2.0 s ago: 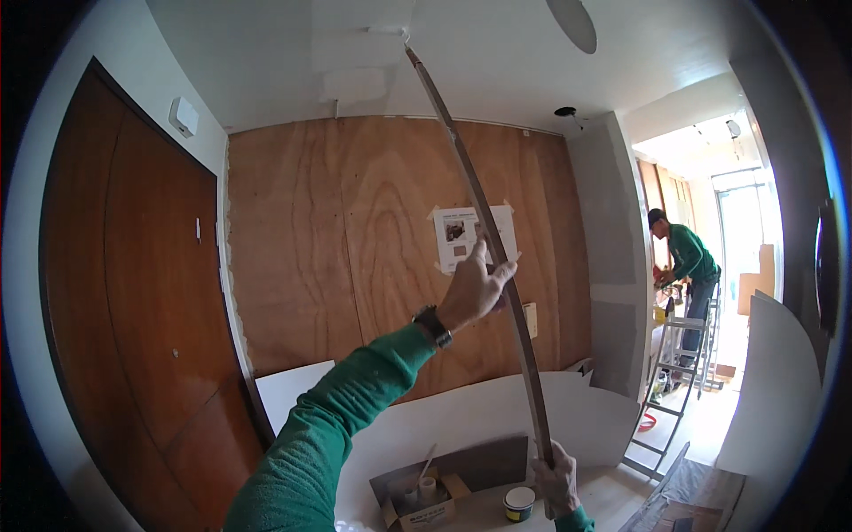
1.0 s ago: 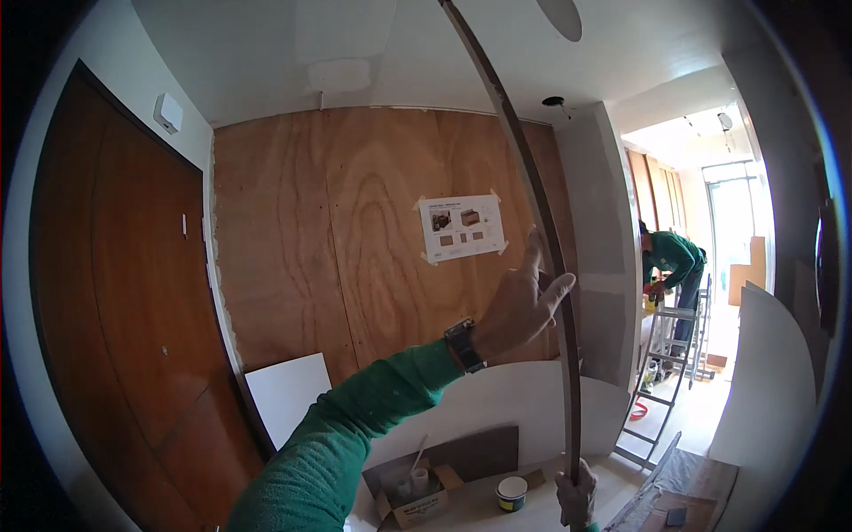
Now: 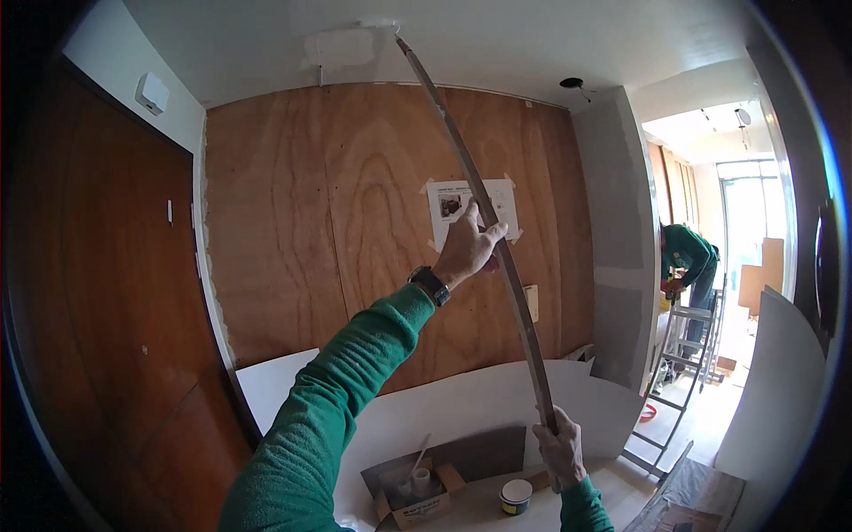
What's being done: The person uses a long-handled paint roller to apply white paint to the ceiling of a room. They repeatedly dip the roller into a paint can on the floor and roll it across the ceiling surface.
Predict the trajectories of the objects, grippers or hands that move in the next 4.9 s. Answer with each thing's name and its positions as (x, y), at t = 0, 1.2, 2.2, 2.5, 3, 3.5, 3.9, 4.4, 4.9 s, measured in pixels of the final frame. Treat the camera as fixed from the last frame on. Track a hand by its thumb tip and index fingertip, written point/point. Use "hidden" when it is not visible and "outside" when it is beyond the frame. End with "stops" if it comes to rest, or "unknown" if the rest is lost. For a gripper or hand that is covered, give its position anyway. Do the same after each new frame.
paint roller on long wooden pole: (487, 215) (613, 204) (505, 218) (500, 220) (481, 222) (491, 238) (462, 224) (460, 220) (518, 220)
left hand: (506, 225)/(492, 210) (644, 297)/(603, 219) (520, 235)/(503, 217) (514, 234)/(496, 214) (494, 232)/(489, 229) (507, 262)/(497, 252) (473, 230)/(470, 230) (470, 224)/(467, 226) (540, 263)/(514, 243)
right hand: (538, 429)/(542, 412) (588, 492)/(593, 474) (545, 425)/(549, 408) (540, 420)/(544, 403) (518, 405)/(522, 388) (522, 417)/(525, 400) (497, 366)/(501, 352) (497, 354)/(500, 342) (552, 421)/(554, 406)

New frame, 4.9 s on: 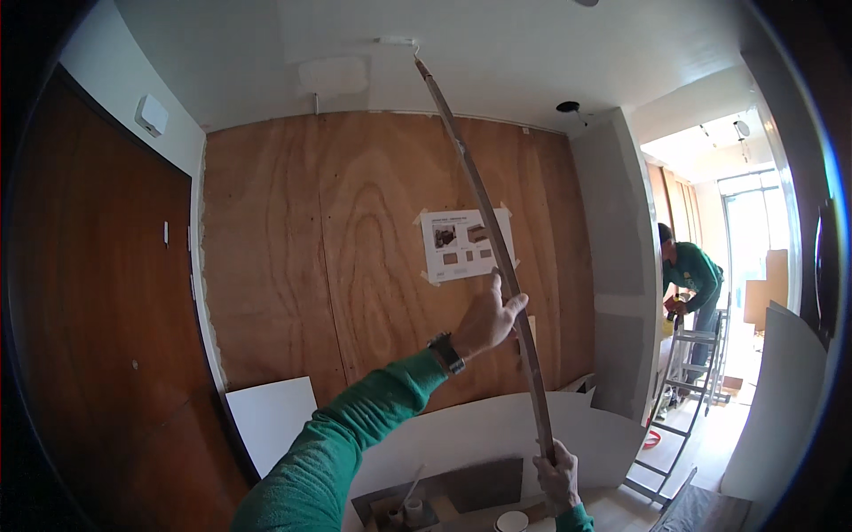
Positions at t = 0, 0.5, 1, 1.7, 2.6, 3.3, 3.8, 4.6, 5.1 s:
paint roller on long wooden pole: (501, 253) (579, 252) (630, 242) (571, 254) (461, 262) (468, 276) (454, 278) (452, 365) (526, 452)
left hand: (523, 298)/(497, 277) (606, 343)/(565, 288) (654, 381)/(622, 299) (599, 358)/(558, 299) (476, 277)/(472, 279) (484, 325)/(474, 306) (471, 309)/(462, 298) (457, 349)/(456, 356) (524, 436)/(522, 438)
right hand: (537, 459)/(541, 443) (577, 505)/(582, 488) (589, 527)/(595, 512) (567, 528)/(571, 512) (499, 439)/(505, 419) (502, 459)/(506, 440) (492, 433)/(496, 418) outside outside

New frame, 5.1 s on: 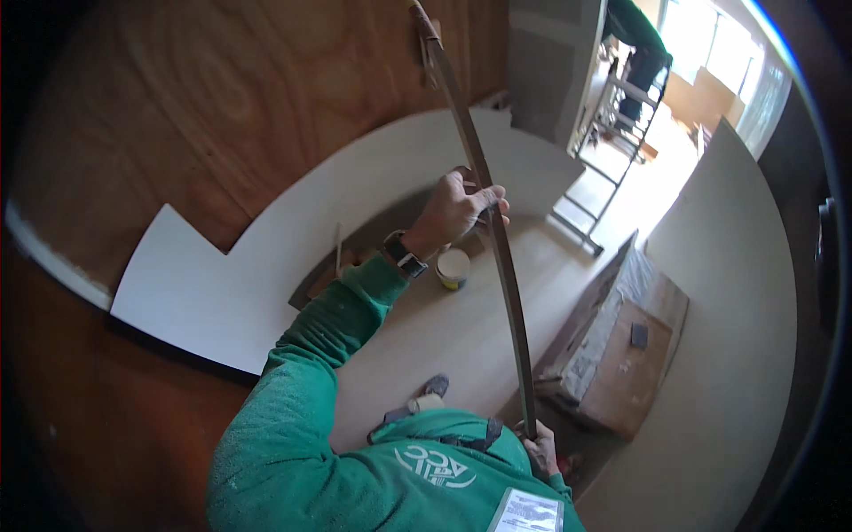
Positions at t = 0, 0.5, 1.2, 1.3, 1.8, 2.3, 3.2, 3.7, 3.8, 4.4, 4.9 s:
paint roller on long wooden pole: (490, 202) (505, 293) (488, 343) (490, 343) (501, 329) (508, 309) (507, 306) (490, 330) (486, 336) (477, 362) (485, 364)
left hand: (499, 188)/(491, 187) (506, 283)/(505, 284) (492, 332)/(492, 334) (494, 333)/(494, 335) (497, 315)/(498, 316) (501, 298)/(503, 300) (497, 293)/(498, 295) (494, 312)/(493, 319) (490, 317)/(489, 324) (482, 339)/(482, 343) (491, 347)/(488, 351)
right hand: (519, 435)/(517, 431) (506, 492)/(509, 486) (518, 492)/(536, 462) (522, 473)/(536, 441) (526, 375)/(525, 354) (538, 339)/(533, 318) (529, 327)/(526, 308) (538, 458)/(541, 417) (522, 486)/(531, 447) (486, 515)/(501, 492) (491, 524)/(502, 512)

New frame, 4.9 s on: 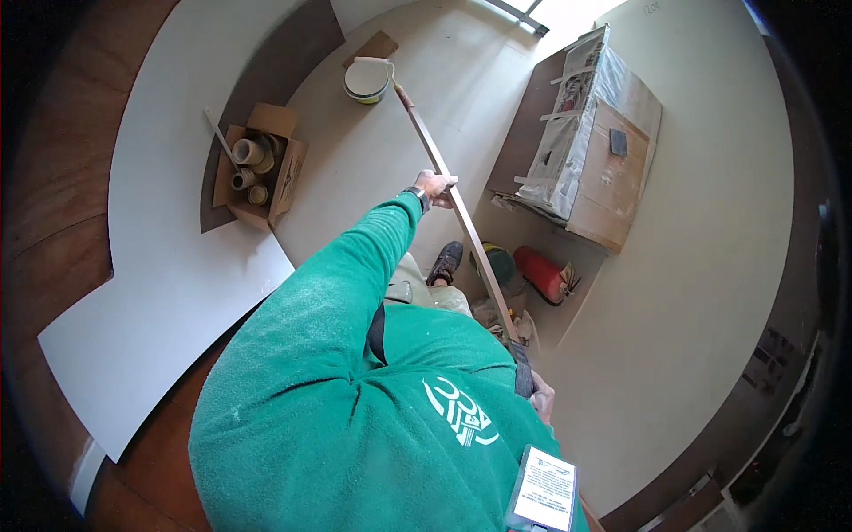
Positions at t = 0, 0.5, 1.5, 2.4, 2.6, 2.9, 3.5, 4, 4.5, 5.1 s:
paint roller on long wooden pole: (458, 206) (446, 212) (445, 168) hidden hidden hidden hidden hidden hidden hidden
right hand: (524, 389)/(527, 370) (507, 393)/(509, 383) (490, 347)/(494, 341) (427, 285)/(436, 269) (395, 370)/(394, 355) outside/(257, 521) outside unknown

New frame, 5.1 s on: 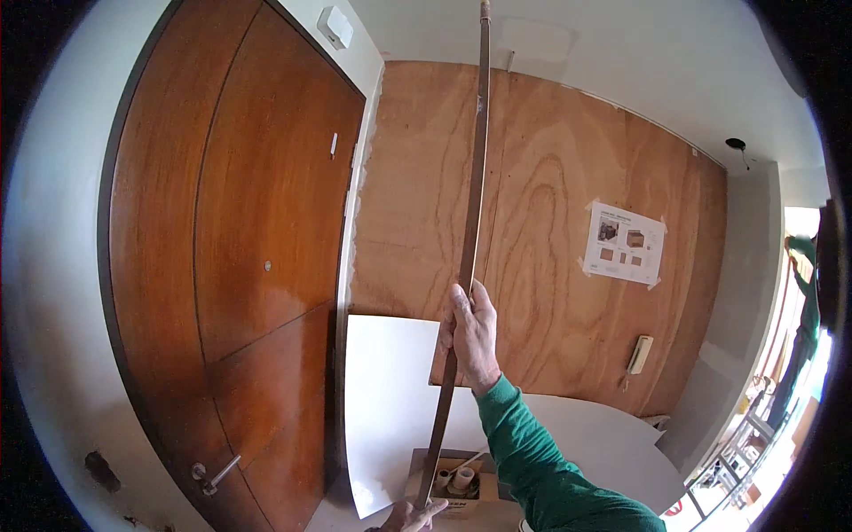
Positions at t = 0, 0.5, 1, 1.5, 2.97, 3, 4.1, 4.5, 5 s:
paint roller on long wooden pole: (471, 239) (478, 241) (478, 237) (477, 237) (500, 201) (500, 202) (447, 212) (432, 235) (430, 239)
left hand: (445, 505)/(436, 512) (458, 475)/(453, 481) (473, 429)/(463, 442) (479, 421)/(467, 437) (413, 527)/(421, 516) (413, 527)/(422, 517) outside (401, 524)/(404, 514) (414, 456)/(407, 461)
right hand: (456, 287)/(454, 298) (469, 247)/(469, 261) (471, 215)/(473, 226) (473, 201)/(475, 212) (449, 342)/(448, 359) (449, 345)/(448, 360) (400, 320)/(407, 339) (411, 270)/(419, 292) (427, 210)/(432, 225)

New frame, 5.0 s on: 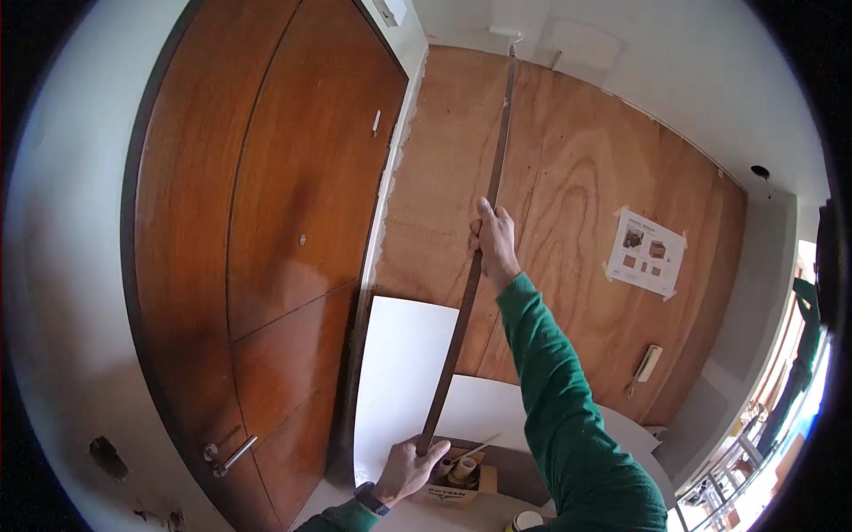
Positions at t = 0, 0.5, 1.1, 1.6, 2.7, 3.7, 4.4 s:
paint roller on long wooden pole: (485, 229) (483, 225) (484, 222) (495, 213) (568, 211) (533, 233) (528, 237)
left hand: (446, 445)/(436, 449) (459, 395)/(442, 413) (430, 469)/(418, 471) (414, 519)/(405, 522) outside/(432, 525) (459, 513)/(450, 518) (506, 426)/(491, 437)
right hand: (480, 199)/(483, 215) (483, 179)/(482, 190) (472, 225)/(474, 241) (462, 281)/(466, 303) (513, 348)/(516, 367) (515, 270)/(518, 289) (525, 196)/(524, 208)

